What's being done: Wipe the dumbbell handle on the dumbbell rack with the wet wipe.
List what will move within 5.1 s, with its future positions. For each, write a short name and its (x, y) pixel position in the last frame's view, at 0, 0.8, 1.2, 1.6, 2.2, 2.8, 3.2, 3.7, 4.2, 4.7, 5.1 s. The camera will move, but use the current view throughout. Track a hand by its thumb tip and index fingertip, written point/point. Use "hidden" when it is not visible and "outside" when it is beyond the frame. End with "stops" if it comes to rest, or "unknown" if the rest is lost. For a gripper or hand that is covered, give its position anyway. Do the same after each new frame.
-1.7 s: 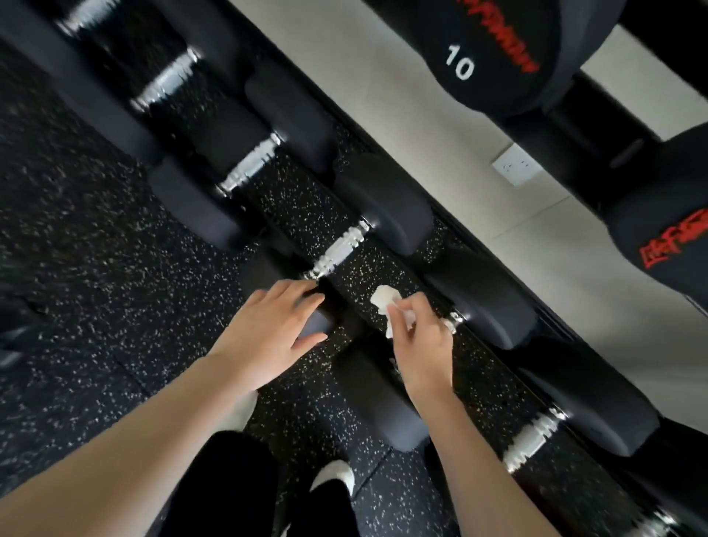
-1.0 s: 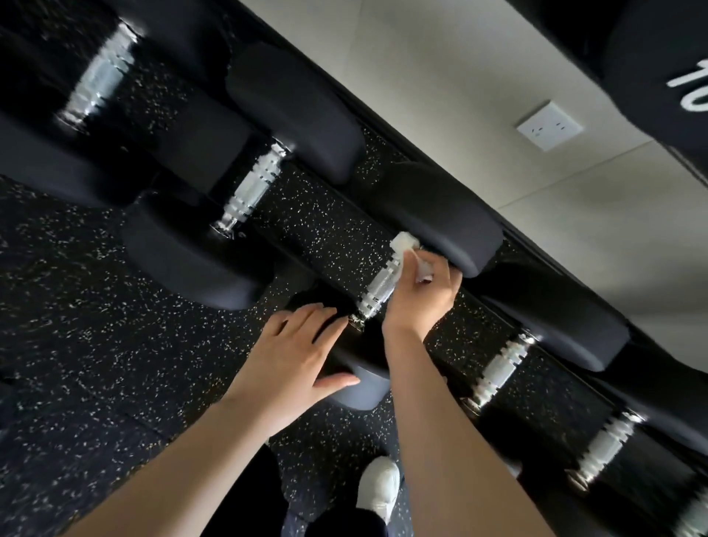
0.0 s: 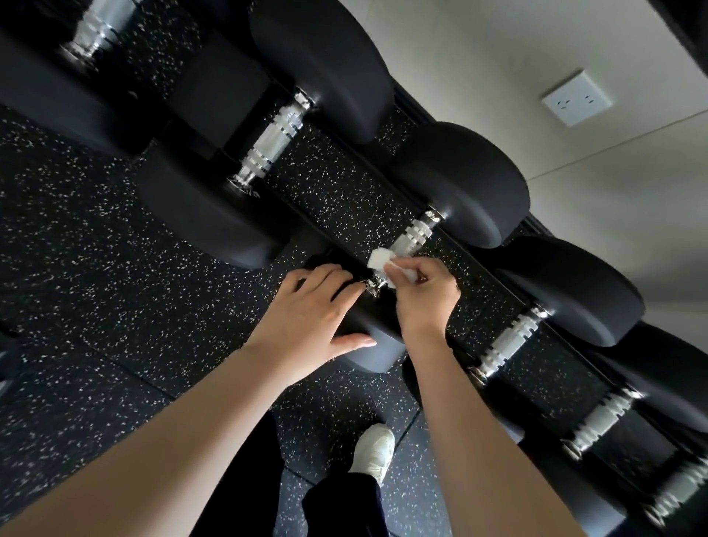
white wet wipe: (384, 262) (388, 285) (411, 257) (438, 227) (443, 232) (415, 260) (393, 285) (392, 288) (390, 290) (389, 288) (390, 281)
right hand: (387, 267)/(392, 263) (390, 289)/(396, 283) (412, 260)/(421, 256) (436, 232)/(444, 230) (425, 237)/(444, 239) (405, 266)/(420, 265) (386, 292)/(402, 289) (391, 283)/(400, 288) (382, 296)/(397, 299) (381, 286)/(392, 288) (374, 281)/(378, 273)

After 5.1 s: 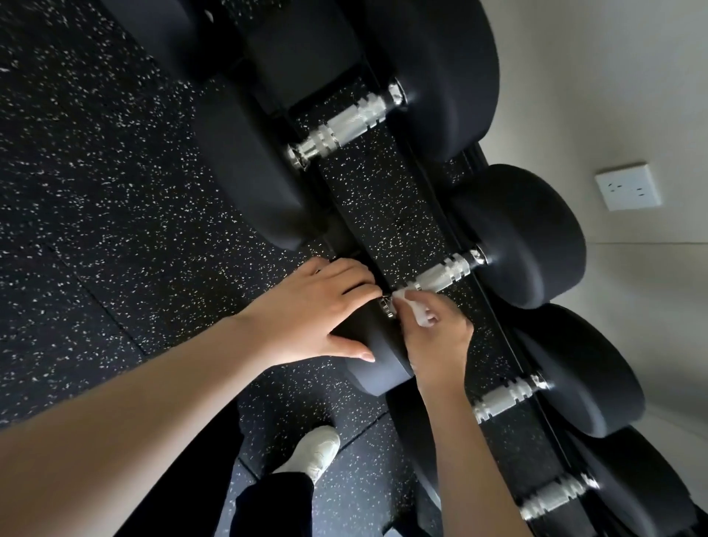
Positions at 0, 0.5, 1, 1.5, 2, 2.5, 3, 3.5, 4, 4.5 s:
white wet wipe: (414, 306) (399, 292) (408, 281) (454, 254) (457, 255) (457, 275) (394, 200) (381, 85) (394, 108) (383, 91)
left hand: (373, 349)/(375, 292) (371, 346)/(369, 284) (370, 344)/(369, 283) (371, 343)/(369, 284) (372, 346)/(369, 285) (363, 327)/(358, 273) (307, 238)/(302, 192) (281, 175)/(277, 142) stops
right hand: (397, 300)/(404, 293) (384, 286)/(388, 279) (395, 271)/(400, 274) (445, 245)/(447, 245) (450, 245)/(454, 245) (448, 269)/(459, 274) (390, 197)/(405, 196) (379, 81)/(392, 92) (395, 104)/(399, 113) (385, 92)/(393, 91)

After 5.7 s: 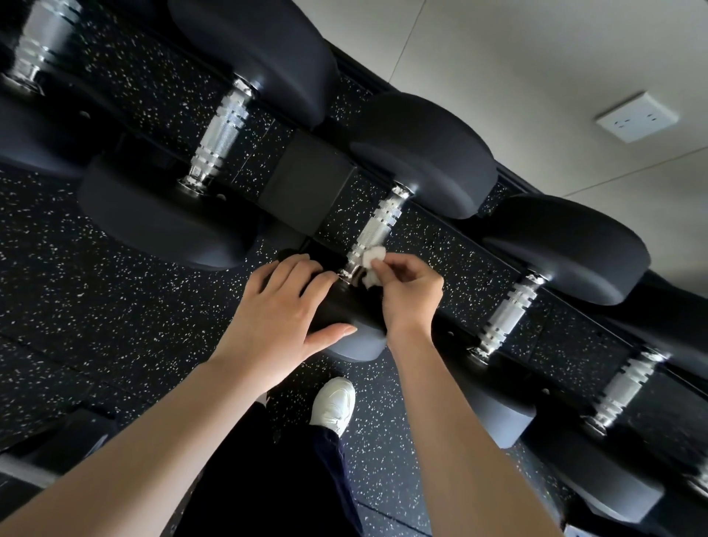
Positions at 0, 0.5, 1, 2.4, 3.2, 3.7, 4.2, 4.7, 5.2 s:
white wet wipe: (373, 264) (407, 210) (404, 209) (354, 275) (340, 260) (344, 250) (378, 198) (385, 197) (371, 221)
left hand: (347, 320)/(324, 282) (347, 320)/(323, 284) (345, 321)/(324, 282) (338, 321)/(320, 277) (325, 307)/(310, 263) (324, 309)/(310, 263) (324, 308)/(309, 262) (325, 307)/(308, 263) (293, 289)/(271, 257)
right hand: (374, 263)/(377, 258) (402, 218)/(409, 216) (399, 218)/(407, 216) (356, 284)/(360, 279) (322, 262)/(333, 255) (332, 243)/(345, 240) (366, 194)/(377, 194) (381, 199)/(396, 197) (366, 226)/(376, 227)

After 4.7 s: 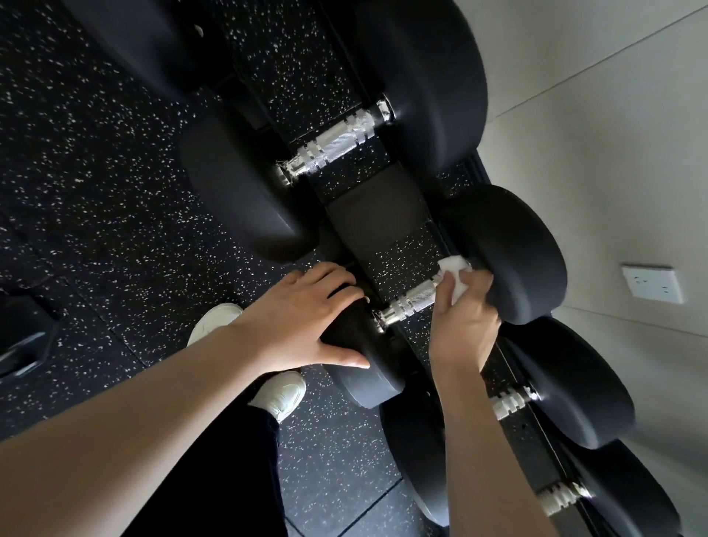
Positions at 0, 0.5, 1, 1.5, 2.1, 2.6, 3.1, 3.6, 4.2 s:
white wet wipe: (454, 272) (445, 302) (372, 191) (376, 107) (379, 110) (368, 106) (290, 155) (299, 174) (386, 124)
left hand: (368, 357)/(358, 296) (358, 337)/(336, 283) (265, 223)/(260, 169) (246, 201)/(254, 164) stops
right hand: (450, 272)/(462, 277) (438, 304)/(447, 310) (368, 192)/(378, 203) (373, 117)/(382, 121) (377, 115)/(388, 109) (371, 115)/(379, 108) (294, 158)/(301, 154) (303, 178)/(311, 170) (382, 132)/(391, 126)

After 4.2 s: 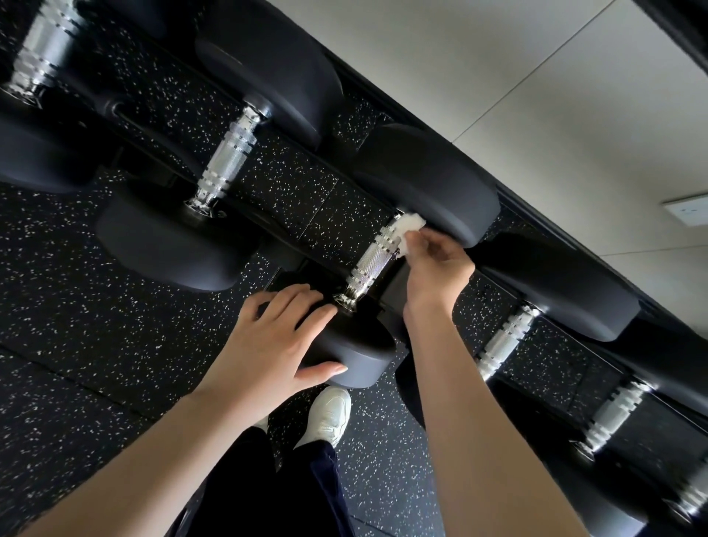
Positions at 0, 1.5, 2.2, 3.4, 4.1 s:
white wet wipe: (408, 229) (371, 291) (361, 297) (342, 284) (372, 233)
left hand: (339, 359)/(322, 313) (338, 358)/(322, 310) (337, 360)/(320, 307) (313, 339)/(304, 277) (313, 336)/(304, 273)
right hand: (407, 234)/(415, 231) (370, 296)/(383, 300) (359, 299)/(368, 302) (329, 285)/(337, 285) (367, 231)/(374, 231)

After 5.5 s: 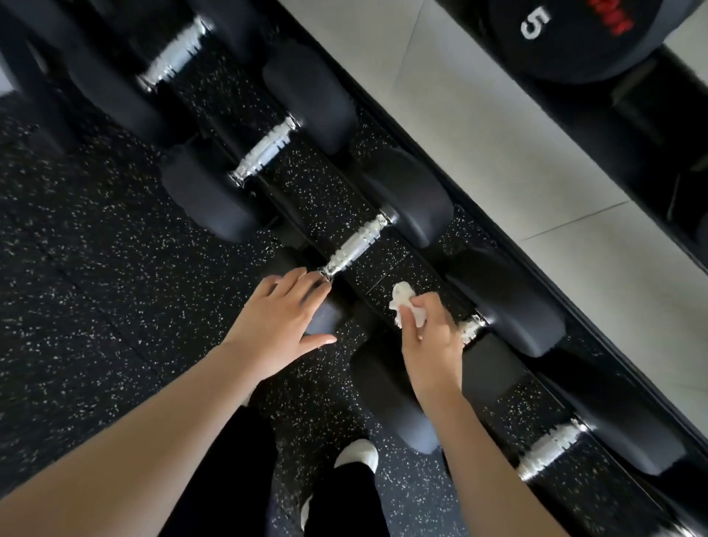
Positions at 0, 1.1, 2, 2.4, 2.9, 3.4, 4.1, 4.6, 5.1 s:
white wet wipe: (405, 301) (375, 218) (334, 274) (346, 263) (377, 234) (374, 232) (371, 248) (378, 233) (354, 257)
left hand: (329, 341)/(314, 293) (302, 306)/(311, 265) stops
right hand: (404, 308)/(410, 307) (377, 226)/(379, 221) (334, 280)/(336, 277) (347, 269)/(349, 263) (375, 242)/(377, 236) (376, 227)/(378, 232) (372, 248)/(374, 249) (376, 243)/(383, 240) (352, 266)/(361, 262)

